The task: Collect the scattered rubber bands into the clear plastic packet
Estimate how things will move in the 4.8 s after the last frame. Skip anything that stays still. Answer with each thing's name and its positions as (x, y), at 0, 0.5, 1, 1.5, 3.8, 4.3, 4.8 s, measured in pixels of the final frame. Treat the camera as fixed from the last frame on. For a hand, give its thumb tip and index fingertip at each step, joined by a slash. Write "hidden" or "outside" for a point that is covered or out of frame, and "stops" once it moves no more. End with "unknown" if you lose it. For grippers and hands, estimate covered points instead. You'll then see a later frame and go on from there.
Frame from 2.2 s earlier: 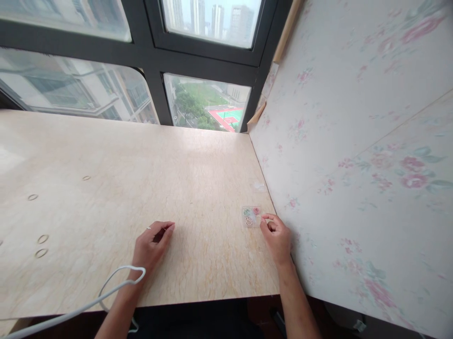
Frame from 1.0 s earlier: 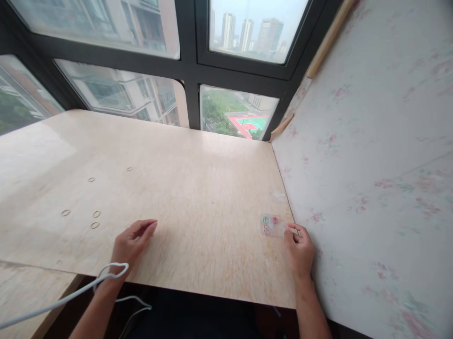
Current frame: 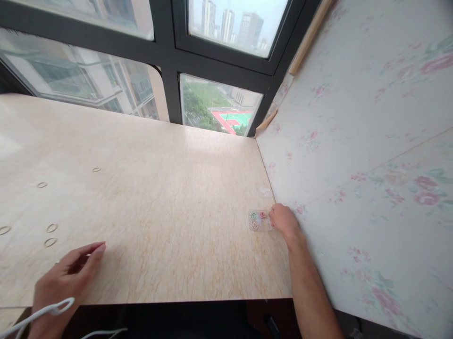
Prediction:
yellow rubber band: (42, 185) (42, 185) (42, 185) (42, 185) (42, 185) (91, 178) (137, 172)
left hand: (100, 249)/(96, 245) (128, 243)/(127, 239) (129, 242)/(128, 239) (131, 243)/(128, 239) (11, 200)/(19, 194) (28, 190)/(32, 196) (132, 173)/(135, 175)
right hand: (275, 215)/(271, 218) (274, 217)/(271, 220) (274, 219)/(270, 221) (269, 224)/(265, 228) unknown

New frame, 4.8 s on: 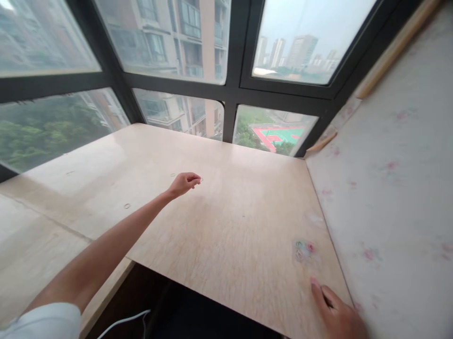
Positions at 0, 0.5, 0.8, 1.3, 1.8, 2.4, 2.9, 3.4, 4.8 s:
yellow rubber band: (173, 174) (173, 174) (173, 174) (173, 174) (173, 174) (173, 174) hidden hidden (236, 210)
left hand: (200, 181)/(201, 182) (300, 233)/(299, 234) (307, 249)/(308, 251) (280, 230)/(281, 232) (232, 228)/(235, 231) (215, 225)/(214, 233) (214, 225)/(212, 231) (216, 219)/(221, 221) (218, 217)/(221, 218)
right hand: (313, 284)/(315, 299) (320, 281)/(324, 306) (321, 282)/(326, 308) (320, 282)/(329, 309) (273, 269)/(286, 296) (169, 187)/(172, 183) (172, 180)/(175, 181) (195, 189)/(196, 191) (234, 210)/(235, 212)

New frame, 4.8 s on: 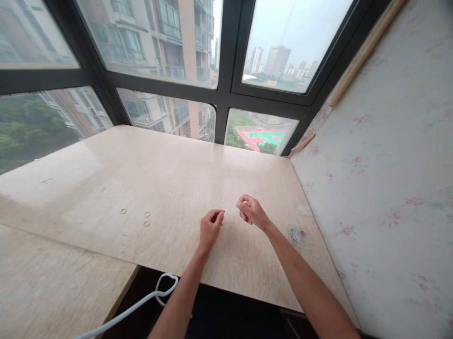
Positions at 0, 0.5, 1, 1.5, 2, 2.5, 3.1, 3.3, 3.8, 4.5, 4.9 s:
yellow rubber band: (147, 214) (147, 214) (147, 214) (147, 214) (147, 214) (147, 214) (146, 215) (151, 214) (212, 205) (304, 227) hidden
left hand: (223, 212)/(225, 214) (227, 214)/(226, 213) (231, 216)/(229, 215) (230, 216)/(229, 216) (205, 213)/(206, 210) (147, 216)/(149, 214) (146, 218)/(146, 219) (155, 214)/(154, 215) (218, 204)/(215, 202) (307, 226)/(310, 228) (313, 237)/(318, 240)
right hand: (238, 204)/(239, 206) (294, 228)/(291, 231) (320, 238)/(315, 237) (315, 257)/(310, 255) (308, 260)/(305, 257) (304, 263)/(301, 256) (305, 261)/(302, 256) (305, 261)/(302, 256) (308, 259)/(303, 256) (314, 256)/(306, 253) (315, 258)/(307, 254)

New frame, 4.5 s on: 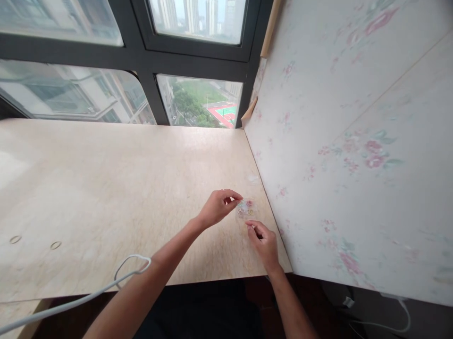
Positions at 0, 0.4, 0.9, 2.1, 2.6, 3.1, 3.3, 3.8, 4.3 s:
yellow rubber band: (56, 245) (56, 245) (56, 245) (56, 245) (58, 249) (86, 238) (119, 211) (238, 213) (252, 210)
left hand: (239, 201)/(243, 202) (252, 208)/(256, 209) (232, 207)/(235, 208) (153, 243)/(157, 247) unknown
right hand: (250, 227)/(245, 225) (251, 228)/(246, 226) (251, 228)/(246, 226) (37, 258)/(32, 252) (43, 258)/(49, 254) (70, 247)/(72, 245) (96, 223)/(100, 222) (226, 214)/(229, 217) (250, 211)/(250, 214)

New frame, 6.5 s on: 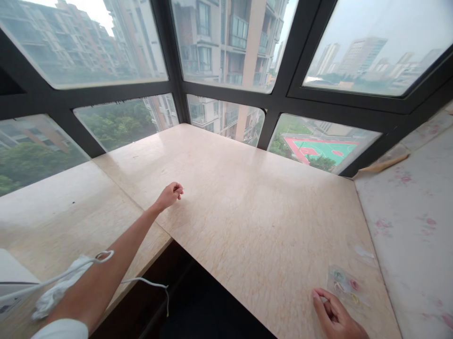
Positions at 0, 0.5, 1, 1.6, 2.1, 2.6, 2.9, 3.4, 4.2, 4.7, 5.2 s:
yellow rubber band: (180, 191) (225, 193) (300, 226) hidden hidden hidden hidden hidden hidden hidden hidden
clear plastic lid: (363, 252) (363, 252) (363, 252) (363, 252) (363, 252) (363, 252) (363, 252) (358, 243) (352, 232) (336, 234) (356, 256)
left hand: (184, 190)/(181, 191) (230, 193)/(226, 189) (311, 229)/(304, 224) (372, 297)/(376, 294) (370, 299)/(379, 297) (295, 243)/(293, 245) (288, 243)/(287, 246) (284, 240)/(283, 244) stops

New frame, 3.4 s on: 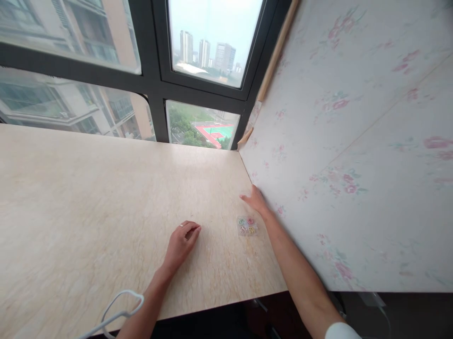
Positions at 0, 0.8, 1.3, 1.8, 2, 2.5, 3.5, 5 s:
clear plastic lid: (248, 195) (240, 191) (230, 199) (241, 209) (244, 210) (240, 210) (253, 223) (249, 220)
left hand: (198, 227)/(200, 231) (198, 230)/(201, 231) (198, 228)/(200, 231) (197, 227)/(199, 230) (198, 227)/(199, 229) (196, 227)/(198, 230) (198, 228)/(199, 230) (248, 230)/(246, 210)
right hand: (242, 195)/(247, 185) (231, 196)/(242, 174) (231, 199)/(237, 181) (246, 212)/(245, 196) (250, 214)/(250, 198) (245, 212)/(246, 198) (264, 231)/(266, 215) (257, 231)/(260, 212)

